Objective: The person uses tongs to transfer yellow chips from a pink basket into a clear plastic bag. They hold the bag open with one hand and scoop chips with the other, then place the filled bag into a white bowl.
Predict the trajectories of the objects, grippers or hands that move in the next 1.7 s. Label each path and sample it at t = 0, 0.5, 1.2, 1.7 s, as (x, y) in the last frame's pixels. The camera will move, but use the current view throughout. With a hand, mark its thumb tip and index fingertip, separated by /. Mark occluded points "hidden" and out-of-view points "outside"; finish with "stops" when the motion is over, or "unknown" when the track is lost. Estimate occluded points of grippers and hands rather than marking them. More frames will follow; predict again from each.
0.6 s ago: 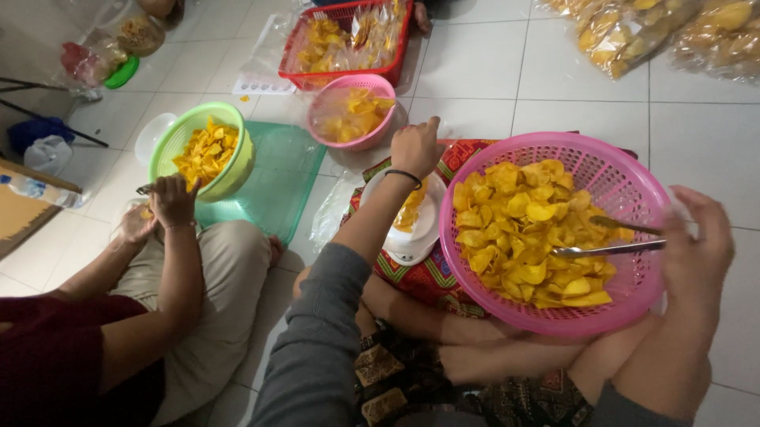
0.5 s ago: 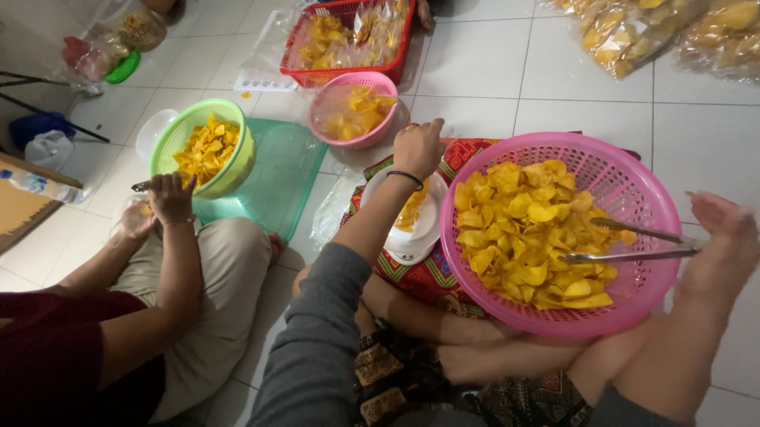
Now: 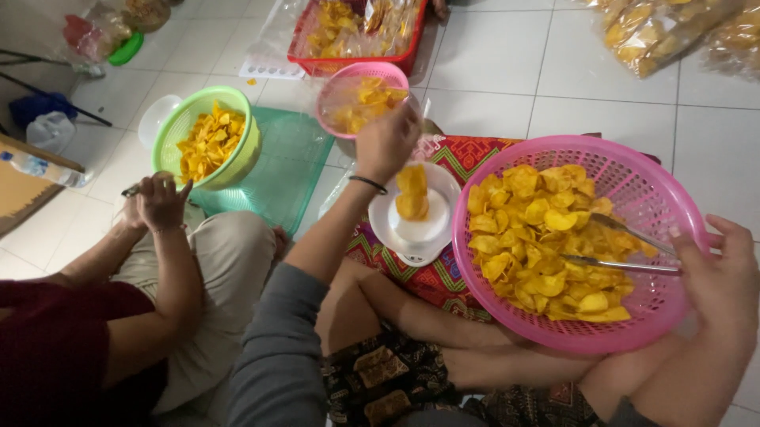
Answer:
small clear plastic bag of yellow chips: (411, 176) (350, 106) (362, 42) (365, 94)
left hand: (416, 121)/(415, 124) (319, 63)/(319, 68) (319, 16)/(325, 23) (329, 119)/(329, 122)
right hand: (676, 234)/(707, 219) (668, 232)/(697, 217) (660, 233)/(693, 221) (661, 233)/(701, 219)

